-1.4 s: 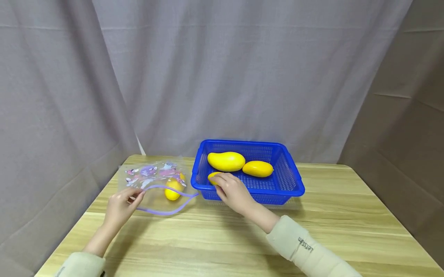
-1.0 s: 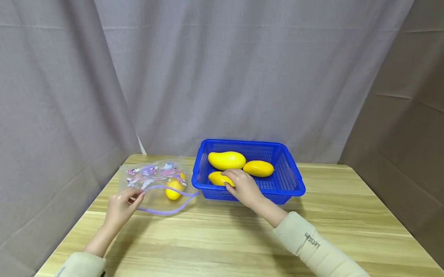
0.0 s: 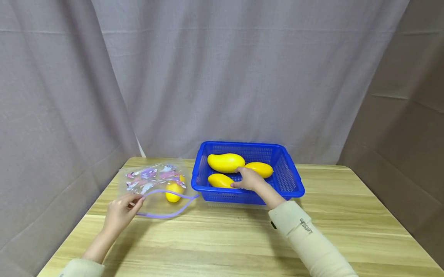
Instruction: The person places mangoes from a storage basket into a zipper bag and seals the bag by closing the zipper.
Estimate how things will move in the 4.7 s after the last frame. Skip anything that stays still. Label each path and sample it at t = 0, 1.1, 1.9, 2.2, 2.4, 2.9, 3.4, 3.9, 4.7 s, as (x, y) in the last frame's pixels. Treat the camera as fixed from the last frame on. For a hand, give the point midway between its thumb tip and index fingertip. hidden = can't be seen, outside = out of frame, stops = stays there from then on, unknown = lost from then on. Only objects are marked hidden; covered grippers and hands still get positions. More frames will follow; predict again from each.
yellow mango: (222, 182) (222, 182) (222, 181) (221, 181) (221, 182) (223, 180) (228, 178) (231, 176) (234, 171)
right hand: (240, 177) (236, 177) (234, 179) (233, 181) (232, 181) (234, 179) (238, 174) (239, 171) (242, 168)

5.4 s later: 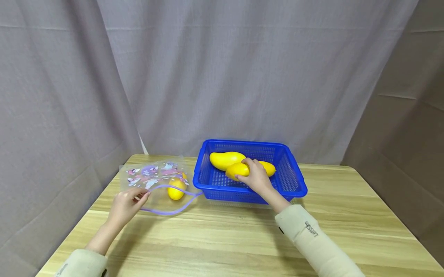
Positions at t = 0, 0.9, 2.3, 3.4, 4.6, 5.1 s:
yellow mango: (239, 172) (239, 170) (213, 185) (189, 207) stops
right hand: (246, 168) (249, 168) (225, 185) (198, 205) (195, 209) (194, 210)

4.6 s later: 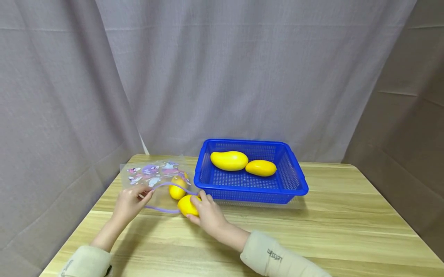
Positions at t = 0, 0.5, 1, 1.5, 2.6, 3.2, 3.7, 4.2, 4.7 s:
yellow mango: (191, 206) (190, 207) (188, 208) (185, 206) (175, 195) (170, 188) stops
right hand: (197, 208) (195, 210) (194, 212) (193, 209) (180, 201) (181, 198) (185, 204) (190, 206) (193, 213)

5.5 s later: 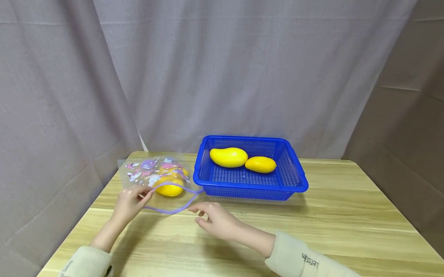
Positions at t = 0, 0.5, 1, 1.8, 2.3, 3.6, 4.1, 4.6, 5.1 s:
right hand: (200, 213) (215, 212) (219, 203) (232, 186) (245, 173) (262, 151) (260, 152) (263, 152) (264, 157)

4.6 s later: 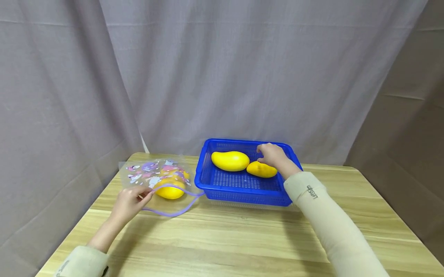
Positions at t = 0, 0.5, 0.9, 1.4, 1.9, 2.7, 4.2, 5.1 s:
yellow mango: (262, 169) (262, 169) (262, 169) (261, 170) (260, 172) (257, 174) (253, 171) (253, 172)
right hand: (265, 156) (266, 161) (266, 167) (270, 167) (270, 171) (269, 174) (264, 167) (263, 168)

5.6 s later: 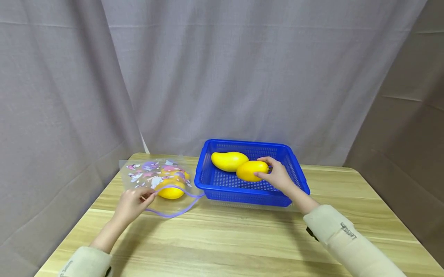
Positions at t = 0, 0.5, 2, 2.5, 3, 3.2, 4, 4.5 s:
yellow mango: (253, 171) (254, 173) (242, 182) (238, 185) (232, 187) (228, 188) (209, 202) (198, 210)
right hand: (264, 167) (266, 169) (255, 178) (250, 180) (244, 183) (240, 185) (221, 197) (208, 207)

